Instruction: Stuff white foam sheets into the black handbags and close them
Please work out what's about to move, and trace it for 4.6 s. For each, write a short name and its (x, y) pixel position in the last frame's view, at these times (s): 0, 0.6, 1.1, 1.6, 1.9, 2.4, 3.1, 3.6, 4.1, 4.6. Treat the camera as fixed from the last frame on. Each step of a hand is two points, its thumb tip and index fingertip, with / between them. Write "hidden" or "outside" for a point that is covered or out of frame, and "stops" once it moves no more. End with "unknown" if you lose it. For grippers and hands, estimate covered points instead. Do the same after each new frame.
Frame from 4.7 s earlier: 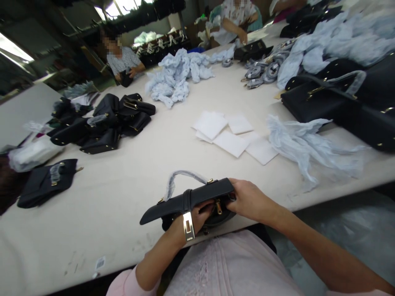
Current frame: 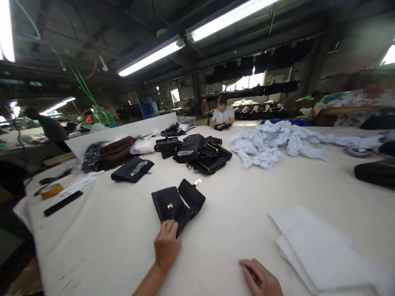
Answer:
black handbag with gold clasp: (176, 206) outside hidden hidden outside hidden outside hidden outside outside
white foam sheet: (327, 257) (327, 257) (327, 257) (327, 257) (327, 257) (327, 257) (327, 257) outside outside (270, 269)
right hand: (242, 267)/(238, 266) outside unknown

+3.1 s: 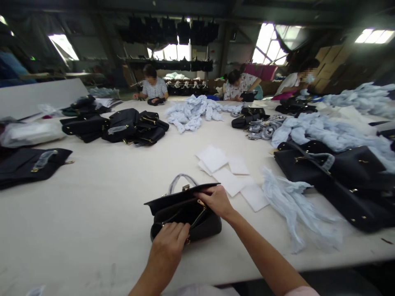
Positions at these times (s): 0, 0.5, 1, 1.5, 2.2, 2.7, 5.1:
black handbag with gold clasp: (185, 216) (186, 220) (166, 215) (184, 222) (183, 215) (188, 220) (187, 216)
white foam sheet: (228, 181) (227, 180) (193, 219) (184, 191) (170, 207) (168, 217) hidden
left hand: (187, 232)/(191, 225) (179, 230)/(189, 226) (187, 213)/(191, 211) (181, 228)/(189, 224) (179, 220)/(184, 214) (172, 225)/(178, 220) (171, 220)/(173, 223)
right hand: (200, 189)/(199, 191) (230, 181)/(235, 173) (208, 224)/(201, 217) (195, 191)/(193, 188) (191, 208)/(189, 214) (183, 219)/(171, 218) unknown

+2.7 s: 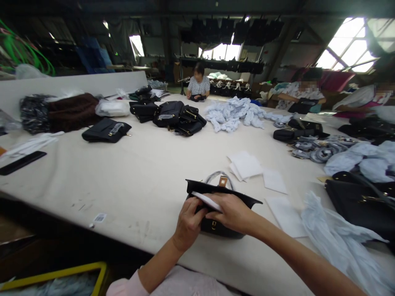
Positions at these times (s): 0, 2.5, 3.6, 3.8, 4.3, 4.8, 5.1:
black handbag with gold clasp: (219, 212) (217, 209) (218, 205) stops
left hand: (203, 211)/(209, 209) (203, 206)/(204, 209) (244, 221)/(244, 221) (245, 219)/(244, 222) (238, 217)/(244, 218) (237, 214)/(239, 217) (237, 213)/(241, 217)

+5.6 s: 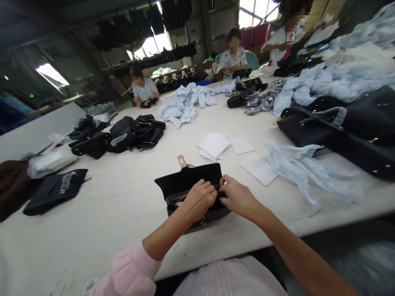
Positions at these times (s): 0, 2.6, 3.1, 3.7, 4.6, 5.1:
black handbag with gold clasp: (193, 197) hidden hidden (245, 85) stops
black handbag with gold clasp: (56, 191) (56, 191) (69, 187) (151, 214) (199, 206) (193, 198)
left hand: (215, 196)/(213, 199) (79, 192)/(71, 195) (79, 191)/(75, 193) (129, 231)/(127, 235) (189, 221)/(189, 207) (191, 219)/(197, 215)

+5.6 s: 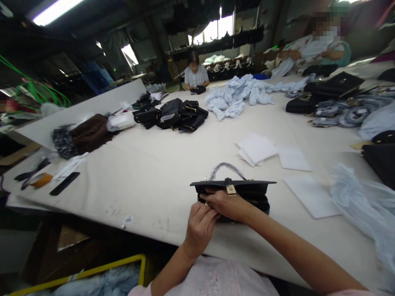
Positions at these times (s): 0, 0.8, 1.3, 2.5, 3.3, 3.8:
black handbag with gold clasp: (235, 199) (232, 200) (231, 194) (228, 194) (224, 196) (228, 197)
white foam sheet: (257, 148) (257, 148) (257, 148) (260, 148) (233, 186) (231, 192)
left hand: (215, 215)/(220, 213) (224, 203)/(223, 194) (228, 209)/(232, 210) (222, 203)/(232, 202) (222, 202)/(227, 197) (219, 205)/(222, 200)
right hand: (209, 196)/(206, 199) (256, 198)/(252, 199) (233, 183)/(235, 179) (267, 148)/(273, 148) (245, 186)/(245, 189) (239, 189)/(241, 193)

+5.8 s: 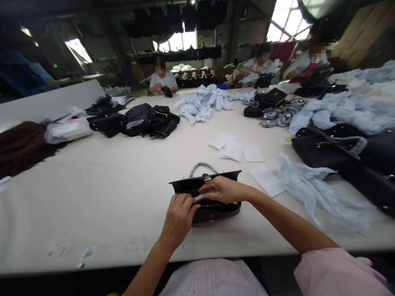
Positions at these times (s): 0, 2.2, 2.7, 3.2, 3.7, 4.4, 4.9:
black handbag with gold clasp: (209, 200) (210, 208) (211, 208) (213, 207) (211, 201) stops
white foam sheet: (201, 197) hidden (218, 212) (213, 206) (209, 201) (212, 203) hidden
left hand: (197, 205)/(197, 203) (217, 209)/(215, 215) (208, 216)/(208, 220) unknown
right hand: (208, 195)/(200, 195) (241, 201)/(234, 202) (240, 202)/(232, 201) (239, 198)/(232, 197) (235, 195)/(230, 196) (231, 195)/(232, 197) (234, 196)/(233, 199)

